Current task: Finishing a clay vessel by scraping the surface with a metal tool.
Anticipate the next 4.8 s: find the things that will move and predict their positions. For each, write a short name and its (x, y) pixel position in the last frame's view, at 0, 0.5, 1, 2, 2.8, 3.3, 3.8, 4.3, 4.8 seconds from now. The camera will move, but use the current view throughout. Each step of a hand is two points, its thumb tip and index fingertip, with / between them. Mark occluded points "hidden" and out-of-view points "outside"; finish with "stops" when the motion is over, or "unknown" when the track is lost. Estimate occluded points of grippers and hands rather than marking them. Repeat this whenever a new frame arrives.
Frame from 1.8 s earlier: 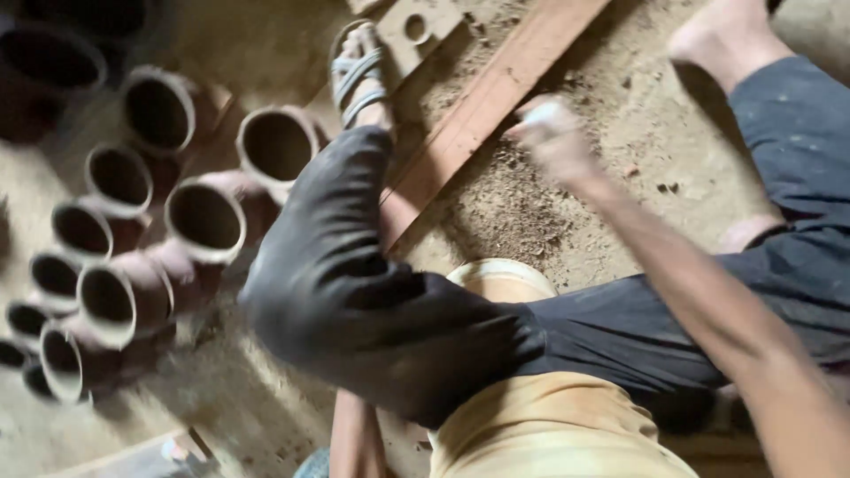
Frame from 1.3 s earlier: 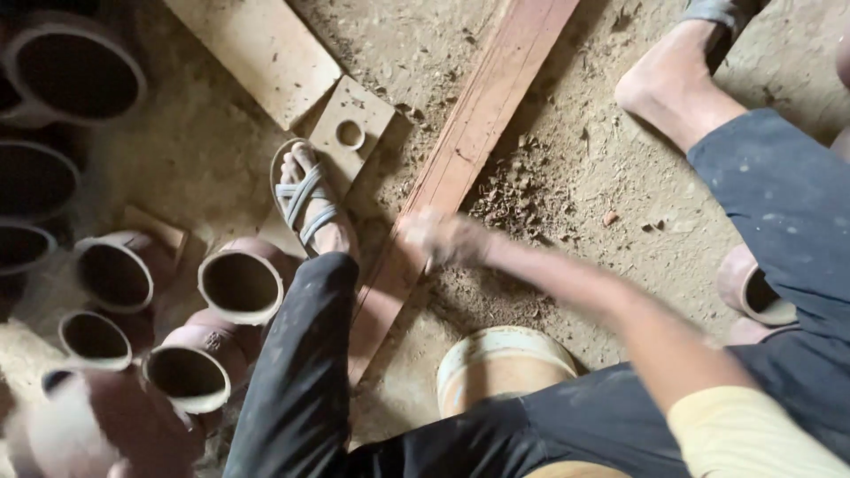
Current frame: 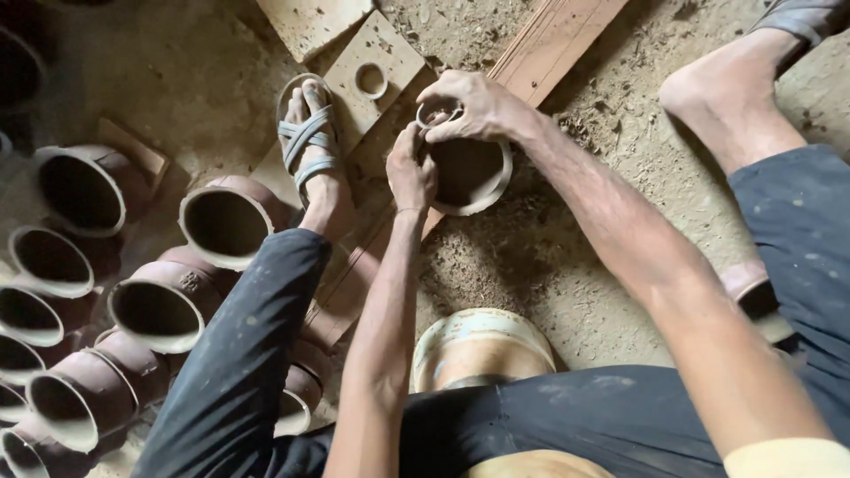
reddish clay pot: (464, 167) (458, 149) (465, 167) (466, 168) (471, 167) (470, 164) (461, 164) (467, 185) (470, 173)
metal ring scraper: (440, 113) (519, 156) (471, 107) (505, 129) (512, 124) (501, 119) (520, 166) (447, 125) (520, 155)
left hand: (424, 149)/(421, 116) (416, 153)/(417, 110) (431, 151)/(435, 111) (429, 154)/(438, 114) (432, 156)/(441, 113) (431, 155)/(439, 110) (432, 189)/(414, 164) (423, 169)/(418, 144) (429, 176)/(427, 141)
right hand: (430, 135)/(422, 106) (509, 167)/(518, 138) (460, 134)/(456, 99) (490, 146)/(492, 115) (497, 136)/(494, 114) (483, 137)/(487, 101) (502, 174)/(524, 147) (431, 137)/(433, 94) (497, 171)/(511, 134)

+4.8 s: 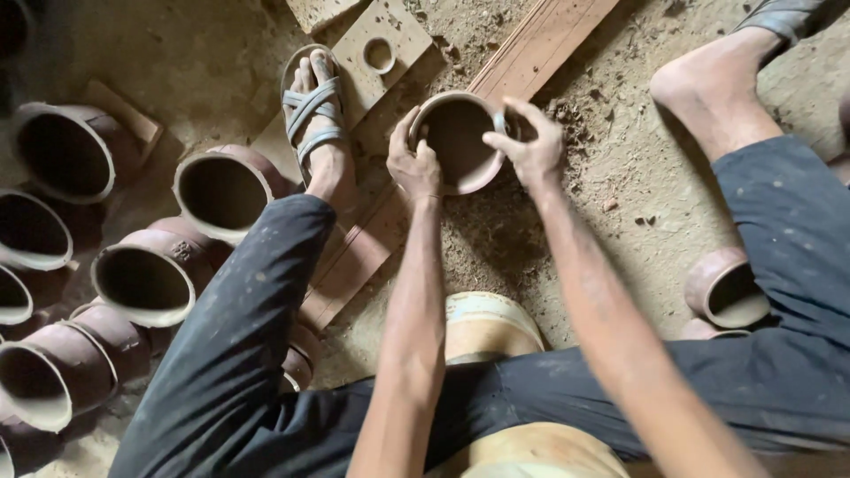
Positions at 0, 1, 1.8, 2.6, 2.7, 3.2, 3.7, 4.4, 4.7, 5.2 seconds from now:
reddish clay pot: (457, 142) (448, 141) (445, 135) (450, 140) (451, 135) (437, 136) (448, 146) (443, 133) (451, 132) (445, 139)
metal ring scraper: (506, 125) (432, 86) (476, 91) (500, 120) (506, 145) (492, 134) (442, 98) (459, 82) (390, 136) (488, 183)
left hand: (417, 144)/(416, 108) (404, 130)/(402, 93) (408, 146)/(391, 126) (406, 143)/(399, 108) (411, 151)/(399, 120) (416, 153)/(385, 142) (416, 178)/(392, 123) (419, 164)/(386, 132) (415, 156)/(406, 145) (417, 174)/(386, 146)
right hand: (484, 140)/(498, 105) (436, 120)/(419, 83) (451, 102)/(462, 58) (489, 134)/(500, 94) (484, 154)/(509, 124) (474, 139)/(499, 110) (437, 107)/(423, 92) (451, 89)/(447, 69) (409, 147)/(392, 142) (478, 188)/(499, 161)

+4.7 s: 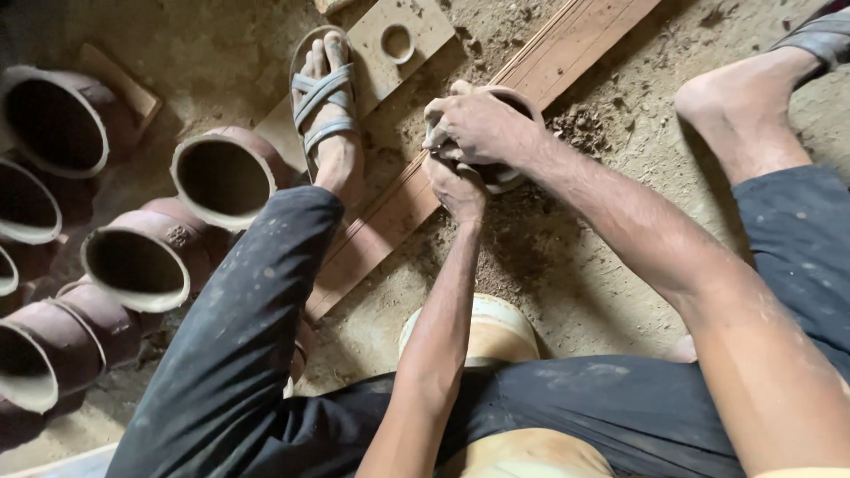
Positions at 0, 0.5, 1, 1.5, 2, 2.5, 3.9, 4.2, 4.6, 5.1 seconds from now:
reddish clay pot: (497, 137) (492, 144) (491, 162) (615, 266) outside outside (581, 452) outside (569, 449) (561, 455)
metal ring scraper: (437, 135) (532, 194) (623, 244) (716, 292) (683, 399) outside outside outside outside outside
left hand: (457, 158)/(448, 145) (458, 176)/(430, 144) (519, 185)/(507, 190) (549, 251)/(552, 260) outside (552, 470)/(569, 449) (526, 448)/(529, 447) outside/(565, 460) (493, 425)/(516, 445) (501, 421)/(523, 455)
right hand: (455, 148)/(438, 142) (521, 198)/(546, 173) (623, 234)/(605, 242) (694, 301)/(682, 259) outside outside outside outside outside outside

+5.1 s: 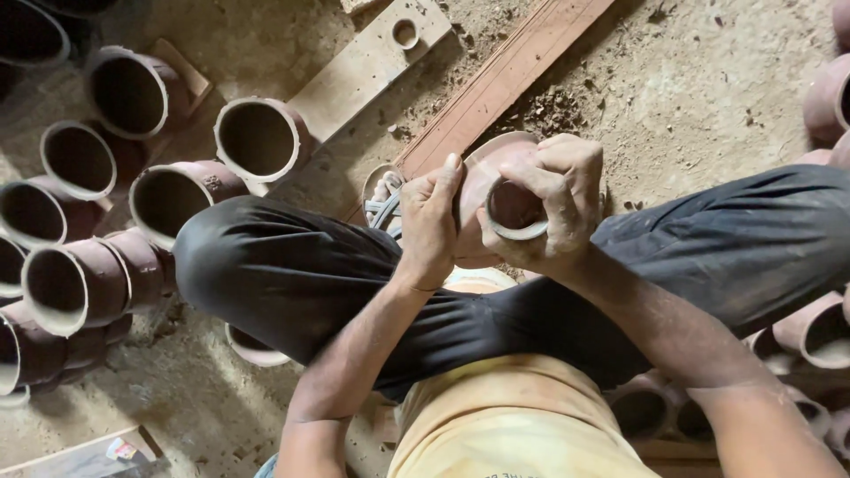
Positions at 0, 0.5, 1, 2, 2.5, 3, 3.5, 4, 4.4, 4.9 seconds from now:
reddish clay pot: (498, 190) (495, 183) (546, 180) (508, 208) (510, 208) (510, 207) (505, 198) (478, 180) (474, 183) (485, 190)
metal ring scraper: (518, 208) (531, 230) (576, 95) (526, 216) (526, 221) (527, 216) (535, 202) (513, 198) (513, 245) (509, 234)
left hand: (451, 159)/(470, 195) (423, 150)/(460, 160) (516, 208)/(521, 229) (473, 176)/(505, 196) (480, 174)/(512, 200) (481, 177)/(512, 202) (475, 178)/(509, 198) (466, 175)/(492, 200) (448, 166)/(484, 171) (458, 161)/(500, 171)
right hand: (477, 207)/(510, 166) (489, 249)/(514, 195) (571, 114)/(561, 88) (501, 249)/(504, 185) (493, 251)/(500, 193) (499, 234)/(501, 186) (494, 225)/(514, 166) (473, 224)/(509, 156) (476, 277)/(502, 211) (492, 244)/(482, 198)

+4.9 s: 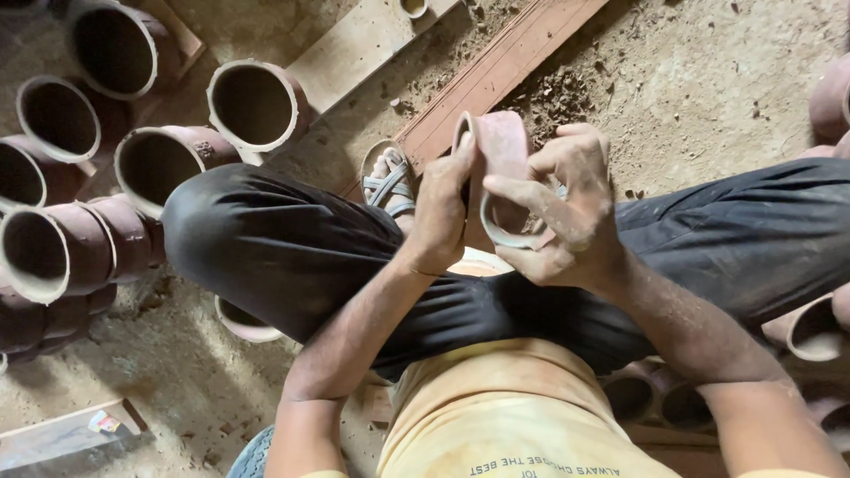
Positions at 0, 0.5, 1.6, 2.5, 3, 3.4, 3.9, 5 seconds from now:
reddish clay pot: (493, 170) (531, 174) (525, 188) (551, 179) (536, 189) (526, 187) (514, 182) (534, 198)
metal ring scraper: (517, 216) hidden (530, 187) (602, 253) (587, 261) (551, 219) (550, 218) (595, 226)
left hand: (466, 137)/(508, 151) (520, 227)/(511, 239) (486, 169)/(505, 193) (495, 165)/(500, 206) (477, 156)/(488, 202) (477, 155)/(486, 202) (457, 143)/(479, 175) (486, 188)/(492, 222)
right hand: (498, 227)/(492, 177) (620, 103)/(594, 86) (483, 199)/(519, 141) (546, 250)/(584, 207) (536, 256)/(571, 212) (502, 214)/(544, 175) (504, 220)/(539, 178) (552, 238)/(577, 185)

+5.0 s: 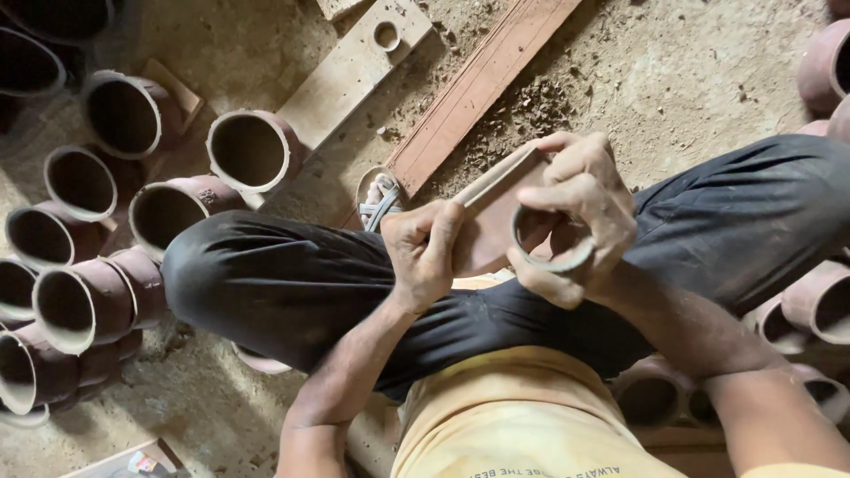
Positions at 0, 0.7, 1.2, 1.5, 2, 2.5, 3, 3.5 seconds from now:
reddish clay pot: (502, 212) (496, 202) (451, 185) (428, 181) (439, 178) (434, 180) (431, 188) (450, 174)
metal ring scraper: (551, 235) (534, 127) (485, 191) (467, 249) (474, 213) (473, 237) (483, 270) (495, 191)
left hand: (454, 209)/(467, 239) (472, 190)/(492, 232) (438, 191)/(471, 223) (417, 171)/(437, 167) (423, 169)/(455, 194) (399, 166)/(441, 155) (383, 161)/(429, 147) (435, 186)/(457, 222)
right hand: (514, 250)/(529, 198) (516, 138)/(521, 98) (458, 216)/(469, 148) (447, 252)/(454, 219) (455, 235)/(455, 177) (440, 255)/(460, 244) (451, 289)/(449, 241) (475, 200)/(487, 140)

